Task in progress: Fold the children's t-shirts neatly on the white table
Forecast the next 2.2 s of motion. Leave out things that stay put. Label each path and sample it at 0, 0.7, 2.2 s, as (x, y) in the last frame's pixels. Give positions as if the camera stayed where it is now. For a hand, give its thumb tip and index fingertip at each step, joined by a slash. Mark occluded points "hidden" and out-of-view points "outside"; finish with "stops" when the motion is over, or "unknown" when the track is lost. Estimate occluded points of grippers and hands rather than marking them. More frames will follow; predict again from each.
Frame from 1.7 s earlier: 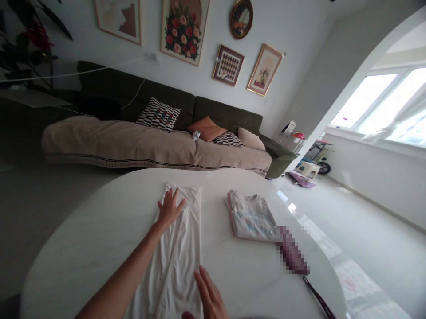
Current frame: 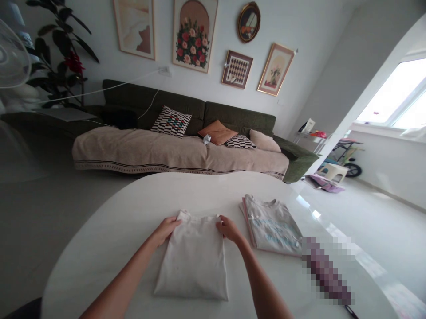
white t-shirt with pink print: (194, 257) (194, 250) (203, 260)
left hand: (186, 222)/(185, 225) (188, 210)/(188, 211) (177, 270)/(186, 256)
right hand: (218, 225)/(215, 225) (222, 217)/(219, 218) (232, 294)/(223, 285)

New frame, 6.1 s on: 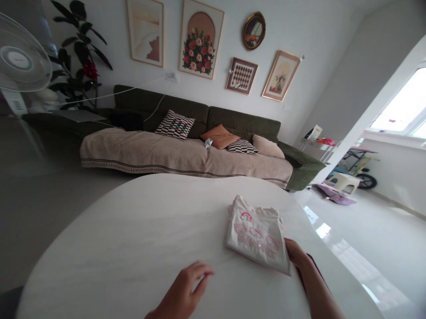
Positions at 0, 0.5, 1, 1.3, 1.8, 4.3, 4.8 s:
pink t-shirt: hidden (178, 214) (103, 255) (93, 241) (93, 241) (220, 264) (224, 291)
white t-shirt with blue patch and navy trim: hidden (200, 210) (99, 219) (94, 205) (108, 220) (113, 231) (104, 232)
left hand: (212, 284)/(219, 281) (178, 207)/(190, 208) unknown
right hand: (276, 236)/(280, 242) (204, 206)/(203, 207) (152, 229)/(149, 221) (148, 190)/(146, 191) (170, 178)/(169, 180) (244, 282)/(246, 292) outside/(255, 315)

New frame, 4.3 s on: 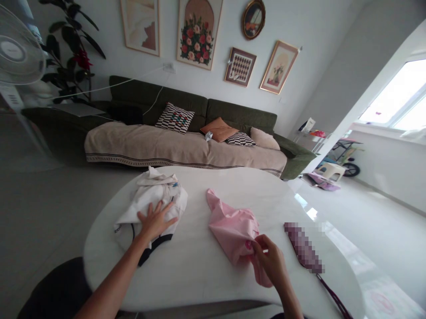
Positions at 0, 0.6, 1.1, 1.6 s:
pink t-shirt: (234, 232) (237, 252) (221, 265) (243, 290)
left hand: (173, 215)/(169, 202) (201, 246)/(206, 233) unknown
right hand: (254, 241)/(255, 248) (257, 274)/(261, 264) outside/(228, 282) (350, 293)/(331, 281)

